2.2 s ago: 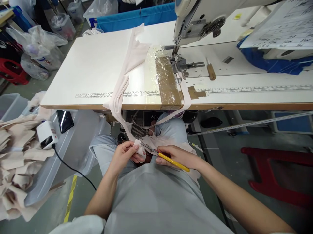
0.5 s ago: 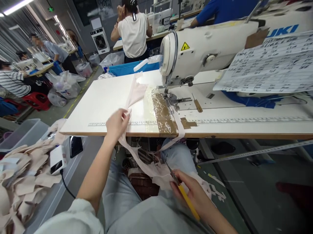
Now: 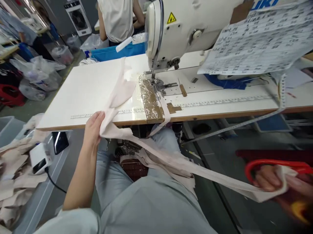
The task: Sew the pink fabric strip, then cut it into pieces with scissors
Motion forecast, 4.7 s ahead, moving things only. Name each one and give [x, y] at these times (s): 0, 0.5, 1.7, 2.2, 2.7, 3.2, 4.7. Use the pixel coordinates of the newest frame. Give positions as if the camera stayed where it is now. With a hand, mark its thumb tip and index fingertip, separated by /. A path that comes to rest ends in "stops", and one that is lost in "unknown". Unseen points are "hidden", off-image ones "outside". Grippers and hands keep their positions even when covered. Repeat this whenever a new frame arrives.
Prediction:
scissors with yellow and red handles: hidden hidden [149, 165] [145, 163] [157, 169] [164, 173] [158, 180]
long pink fabric strip: [125, 135] [133, 119] [131, 114] [131, 114] [132, 106] [125, 115] [123, 117]
left hand: [107, 114]/[108, 116] [133, 162]/[133, 166] [126, 161]/[128, 165] [127, 161]/[128, 166] [125, 135]/[126, 136] [121, 163]/[126, 162] [134, 173]/[134, 176]

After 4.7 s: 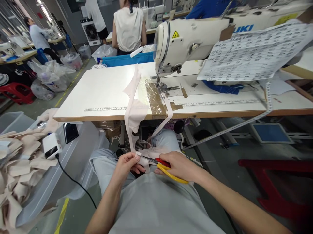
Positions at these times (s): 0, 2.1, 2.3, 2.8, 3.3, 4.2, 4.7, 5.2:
scissors with yellow and red handles: [161, 165] [218, 172] [176, 167] [154, 154] [153, 155] [163, 162] [169, 158] [168, 154]
long pink fabric strip: [133, 109] [134, 106] [139, 106] [139, 105] [138, 106] [140, 102] [132, 109] [131, 106]
left hand: [141, 156]/[140, 161] [136, 147]/[135, 151] [140, 148]/[139, 154] [136, 149]/[136, 154] [135, 150]/[135, 156] [136, 128]/[135, 126] [126, 150]/[128, 152] [143, 145]/[143, 151]
right hand: [153, 170]/[168, 168] [211, 169]/[218, 174] [164, 164]/[174, 167] [148, 159]/[158, 154] [148, 158]/[159, 155] [155, 161]/[165, 162] [159, 157]/[168, 161] [158, 153]/[167, 157]

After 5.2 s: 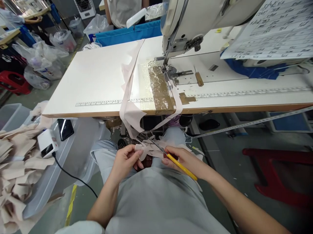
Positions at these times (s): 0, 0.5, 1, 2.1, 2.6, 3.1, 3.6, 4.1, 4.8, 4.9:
scissors with yellow and red handles: [172, 159] [167, 161] [165, 161] [165, 158] [179, 165] [194, 173] [155, 159] [154, 158] [161, 158] [163, 160]
long pink fabric strip: [128, 101] [128, 103] [127, 102] [128, 100] [134, 127] [125, 99] [124, 100] [125, 99] [126, 83] [126, 83]
left hand: [143, 149]/[143, 154] [142, 149]/[142, 155] [141, 152]/[142, 158] [145, 140]/[143, 143] [120, 111]/[118, 118] [137, 152]/[137, 155] [133, 156]/[134, 159] [133, 156]/[134, 160] [131, 151]/[134, 146] [132, 147]/[139, 142]
right hand: [160, 158]/[171, 161] [157, 166]/[169, 162] [155, 165]/[169, 162] [156, 156]/[163, 157] unknown

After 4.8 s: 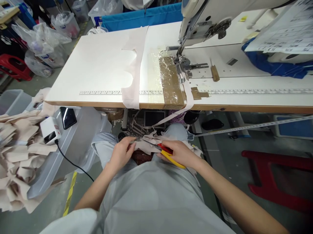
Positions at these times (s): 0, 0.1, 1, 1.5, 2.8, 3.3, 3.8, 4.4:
scissors with yellow and red handles: [165, 153] [168, 155] [173, 154] [165, 154] [168, 154] [200, 167] [235, 180] [158, 152]
long pink fabric strip: [134, 73] [134, 73] [111, 91] [113, 91] [114, 91] [130, 120] [126, 91] [130, 91]
left hand: [135, 144]/[137, 139] [136, 140]/[143, 136] [145, 142]/[143, 144] [142, 144]/[142, 148] [143, 129]/[141, 128] [121, 73]/[121, 77] [136, 142]/[135, 142] [133, 147]/[135, 150]

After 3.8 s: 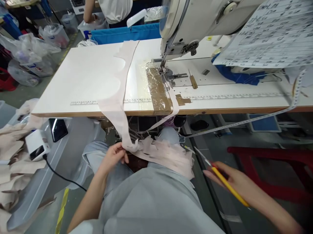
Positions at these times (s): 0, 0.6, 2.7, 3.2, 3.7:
scissors with yellow and red handles: [220, 177] [152, 158] [175, 160] [168, 157] [163, 156]
long pink fabric strip: [117, 101] [120, 101] hidden [111, 97] [109, 98]
left hand: [129, 149]/[129, 150] [127, 154]/[129, 157] unknown
right hand: [204, 168]/[211, 173] [144, 165]/[155, 159] [164, 159]/[172, 160] [158, 160]/[169, 160] [154, 161]/[167, 158]

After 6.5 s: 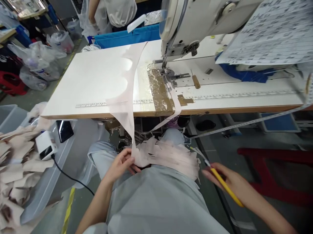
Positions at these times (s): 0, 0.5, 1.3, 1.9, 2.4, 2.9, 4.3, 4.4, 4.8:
scissors with yellow and red handles: [218, 177] [159, 160] [151, 162] [148, 162] [160, 162] [181, 163] [158, 161] stops
long pink fabric strip: [126, 101] [128, 102] [129, 100] [129, 100] [132, 85] [122, 88] [122, 91] stops
left hand: [135, 156]/[135, 156] [134, 161]/[136, 163] [131, 158]/[131, 162] [131, 159]/[131, 163] [134, 152]/[139, 147] [123, 145]/[123, 149] [140, 152]/[137, 156] stops
right hand: [203, 170]/[210, 176] [151, 166]/[162, 162] [144, 168]/[156, 161] [143, 166]/[153, 162] [150, 166]/[161, 163] [168, 163]/[176, 164] [150, 165]/[164, 163] [151, 165]/[165, 163] [149, 162]/[162, 160]

